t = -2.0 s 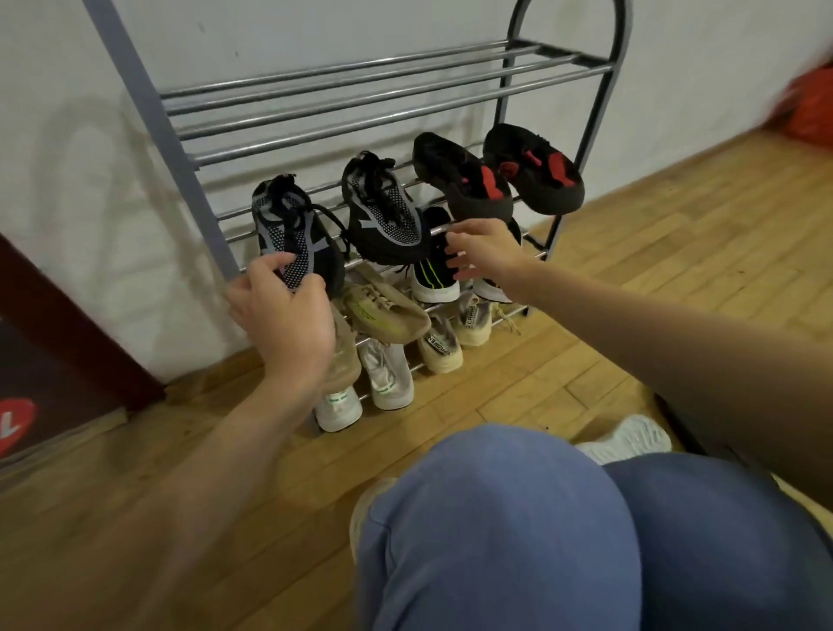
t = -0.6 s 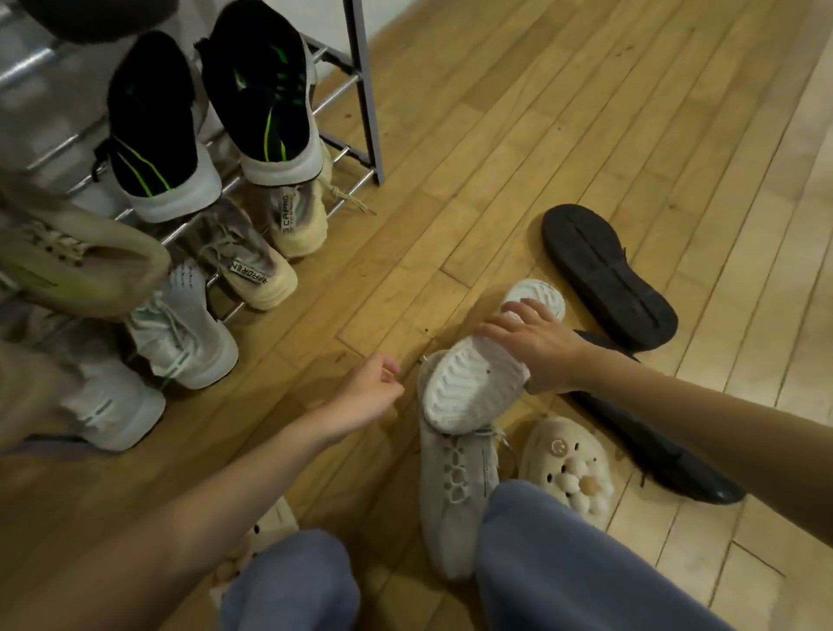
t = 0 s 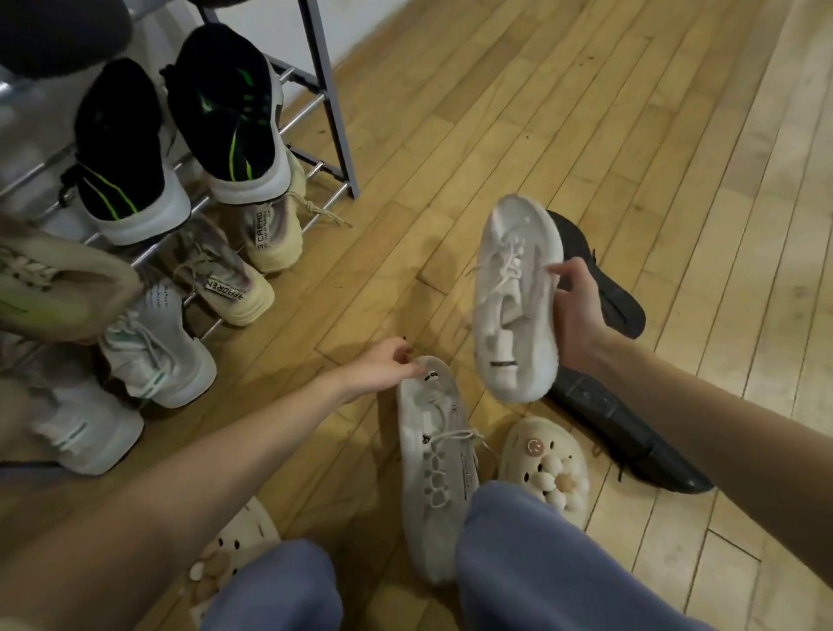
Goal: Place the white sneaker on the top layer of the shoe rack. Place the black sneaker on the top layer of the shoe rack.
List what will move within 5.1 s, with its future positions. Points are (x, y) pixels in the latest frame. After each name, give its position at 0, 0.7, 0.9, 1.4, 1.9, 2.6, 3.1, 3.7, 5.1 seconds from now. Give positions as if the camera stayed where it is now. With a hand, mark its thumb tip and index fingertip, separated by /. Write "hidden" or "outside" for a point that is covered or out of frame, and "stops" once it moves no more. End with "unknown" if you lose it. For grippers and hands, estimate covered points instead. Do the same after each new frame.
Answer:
white sneaker: (517, 299) (495, 323) (474, 272) hidden hidden hidden hidden hidden hidden
white sneaker: (437, 466) (407, 453) (369, 407) (198, 444) hidden hidden hidden hidden hidden
black sneaker with orange ticks: (601, 284) (601, 284) (601, 284) (601, 284) (601, 284) (601, 284) (601, 284) (601, 284) (564, 259)
left hand: (428, 365)/(410, 344) (384, 368)/(360, 371) (326, 341)/(301, 351) (116, 274)/(83, 254) unknown
right hand: (539, 269)/(502, 293) (482, 316)/(482, 307) (463, 266)/(461, 256) outside unknown

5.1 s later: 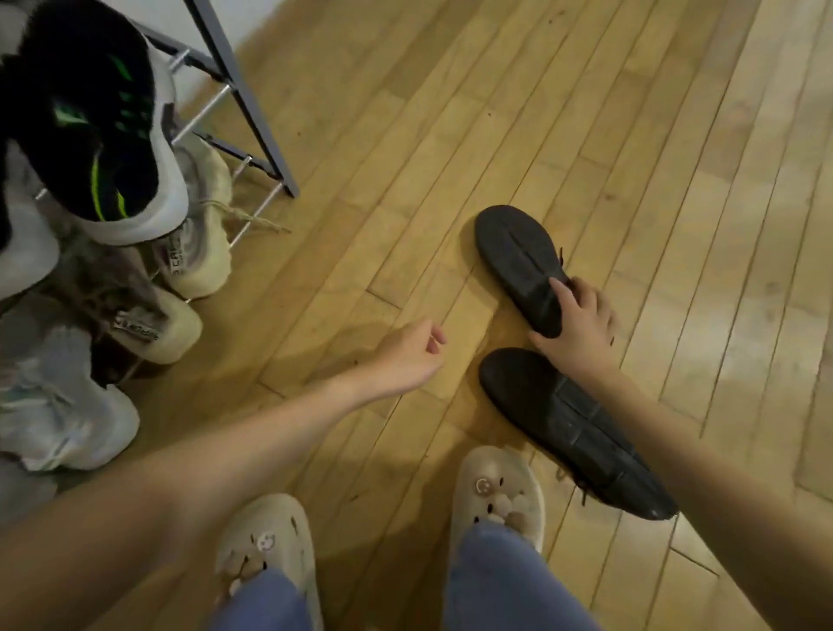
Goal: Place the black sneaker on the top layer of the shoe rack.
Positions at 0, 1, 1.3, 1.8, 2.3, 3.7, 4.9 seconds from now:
black sneaker with orange ticks: (527, 271) (554, 281) (563, 287) (501, 268) (529, 289) (512, 31) hidden
black sneaker with orange ticks: (577, 432) (575, 431) (568, 428) (400, 291) (405, 301) (23, 130) hidden
left hand: (440, 352)/(445, 342) (495, 410)/(525, 354) (498, 381)/(522, 345) (344, 237)/(334, 230) (428, 314)/(405, 320) outside unknown
right hand: (530, 331)/(554, 279) (582, 283)/(549, 283) (581, 290)/(558, 289) (517, 270)/(499, 271) (552, 296)/(532, 293) (600, 90)/(572, 83) unknown

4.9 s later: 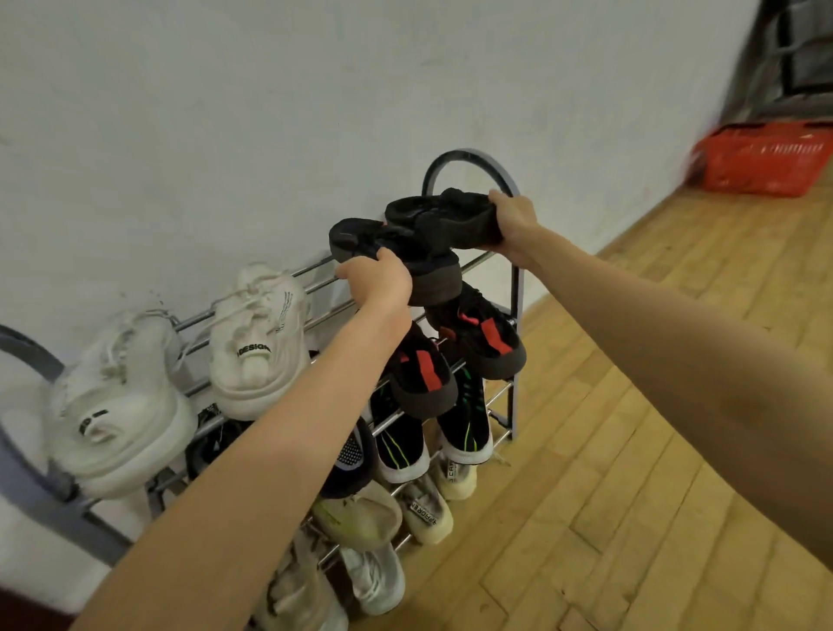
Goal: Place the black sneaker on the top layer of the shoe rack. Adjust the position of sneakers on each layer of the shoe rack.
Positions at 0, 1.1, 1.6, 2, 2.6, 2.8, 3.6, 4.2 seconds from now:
white sneaker: (258, 341) (258, 341) (258, 341) (258, 341) (250, 334) (247, 336) (208, 350) (212, 351)
white sneaker: (120, 401) (120, 401) (120, 401) (120, 401) (119, 387) (127, 383) (114, 404) (110, 409)
black sneaker with orange ticks: (394, 258) (400, 247) stops
black and grey mesh sneaker: (346, 458) (346, 458) (346, 458) (346, 458) (346, 458) (346, 458) (346, 458) (314, 433)
left hand: (381, 257)/(352, 267) (463, 267)/(435, 250) (463, 253)/(439, 236) (385, 292)/(379, 249) (147, 500)/(117, 440) (137, 488)/(114, 428) (148, 490)/(117, 422) (218, 594)/(214, 626)
right hand: (489, 197)/(477, 207) (503, 238)/(500, 223) (523, 259)/(504, 212) (445, 322)/(443, 255) (217, 410)/(230, 336) (208, 413)/(232, 341) (210, 420)/(213, 345) (349, 454)/(379, 496)

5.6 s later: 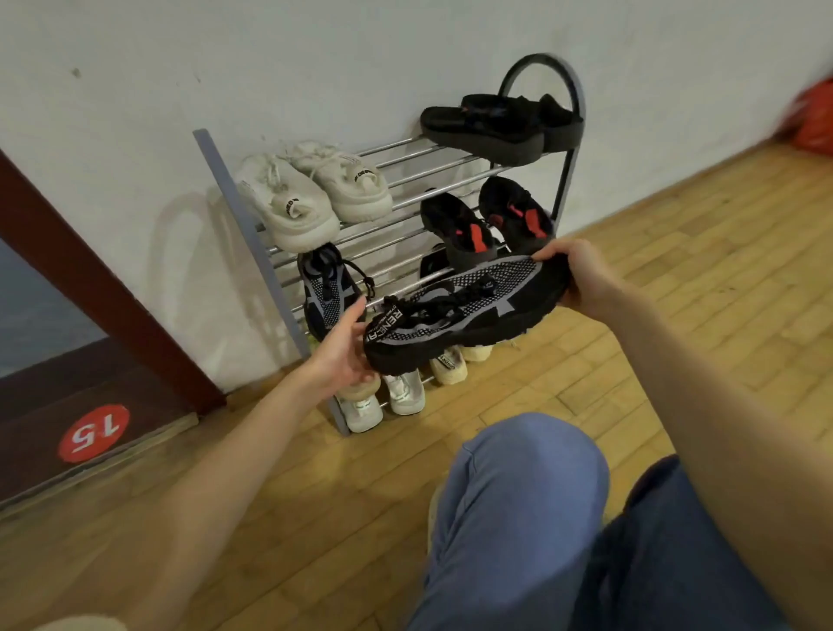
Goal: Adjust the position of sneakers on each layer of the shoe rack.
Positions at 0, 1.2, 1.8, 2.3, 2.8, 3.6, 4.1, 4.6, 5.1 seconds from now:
black and grey mesh sneaker: (466, 314) (480, 256) (470, 268) (491, 262) (472, 274) (476, 276) (502, 277) (501, 280) (511, 273)
black and grey mesh sneaker: (331, 293) (331, 293) (338, 291) (389, 272) (371, 266) (372, 283) (378, 279) (379, 275) (375, 281)
left hand: (368, 301)/(395, 330) (436, 295)/(444, 313) (346, 330)/(338, 327) (331, 290)/(335, 294) (317, 270)/(322, 284) (416, 298)/(410, 302) (405, 292)/(403, 296) (354, 285)/(304, 286) (431, 271)/(432, 294)
right hand: (533, 260)/(528, 259) (455, 263)/(468, 263) (461, 271)/(467, 267) (482, 266)/(486, 263) (467, 287)/(466, 283) (476, 284)/(474, 280) (499, 278)/(497, 277) (495, 280)/(497, 280) (507, 275)/(509, 274)

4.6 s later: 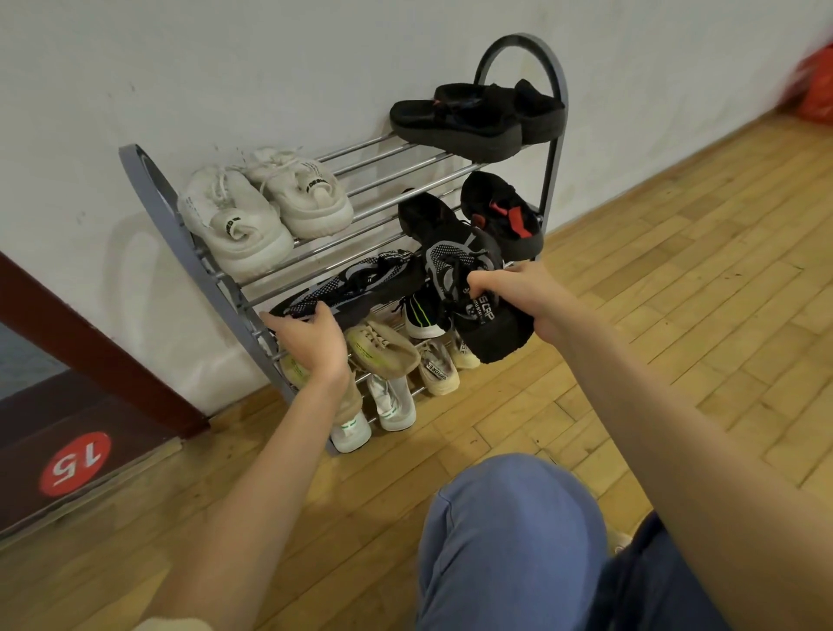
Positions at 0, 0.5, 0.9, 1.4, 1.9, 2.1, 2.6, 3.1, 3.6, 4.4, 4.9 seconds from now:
black and grey mesh sneaker: (476, 294) (487, 286) (491, 281) (476, 282) (387, 281) (368, 279) (345, 274) (335, 283) stops
black and grey mesh sneaker: (349, 290) (346, 296) (343, 298) (328, 320) (294, 313) (292, 307) (292, 307) (287, 310) (284, 310) (263, 311) (263, 311)
black sneaker with red heel tab: (429, 219) (429, 219) (429, 219) (429, 219) (429, 219) (429, 219) (429, 219) (429, 219) (429, 219) (444, 230) (454, 233)
left hand: (321, 304)/(267, 308) (405, 283)/(410, 307) (400, 280)/(414, 294) (362, 334)/(361, 343) (298, 328)/(305, 327) (285, 319)/(299, 321) (292, 307)/(274, 310) (306, 339)/(268, 324) (287, 341)/(269, 318) (468, 259)/(438, 218) (471, 268)/(462, 247)
right hand: (469, 296)/(473, 293) (481, 290)/(487, 286) (482, 282)/(491, 283) (471, 281)/(481, 272) (390, 290)/(396, 284) (371, 282)/(388, 266) (342, 264)/(357, 255) (335, 277)/(338, 271) (344, 269)/(348, 287) (499, 237)/(514, 209) (520, 244)/(535, 221)

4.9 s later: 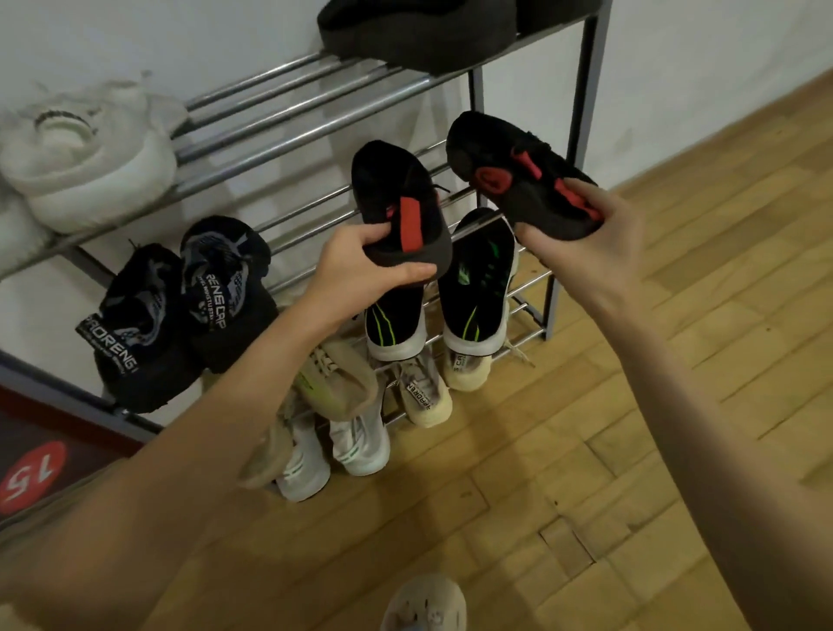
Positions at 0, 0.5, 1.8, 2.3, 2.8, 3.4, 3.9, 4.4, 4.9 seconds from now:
black sneaker with red heel tab: (401, 208) (467, 171) (502, 150) (502, 150) (497, 162) (523, 198) stops
black sneaker with red heel tab: (523, 176) (626, 225) (452, 205) (411, 177) (424, 186) (429, 190) (433, 195) stops
black sneaker with green stripes: (396, 316) (396, 316) (396, 316) (396, 316) (396, 316) (396, 316) (401, 298) (402, 296) (419, 295)
black sneaker with green stripes: (476, 282) (476, 282) (476, 282) (476, 282) (476, 282) (476, 282) (475, 282) (484, 288) (498, 259)
left hand: (431, 267)/(422, 231) (521, 205)/(502, 188) (358, 227)/(355, 210) (362, 209)/(359, 193) (469, 225)/(427, 181) (460, 224)/(439, 195) (411, 347)/(396, 312) (412, 355)/(410, 318) (461, 342)/(442, 317)
right hand: (517, 223)/(550, 182) (628, 317)/(680, 269) (468, 277)/(490, 216) (409, 223)/(432, 171) (518, 217)/(525, 163) (525, 229)/(558, 175) (445, 351)/(483, 295) (482, 352)/(497, 297) (504, 304)/(507, 273)

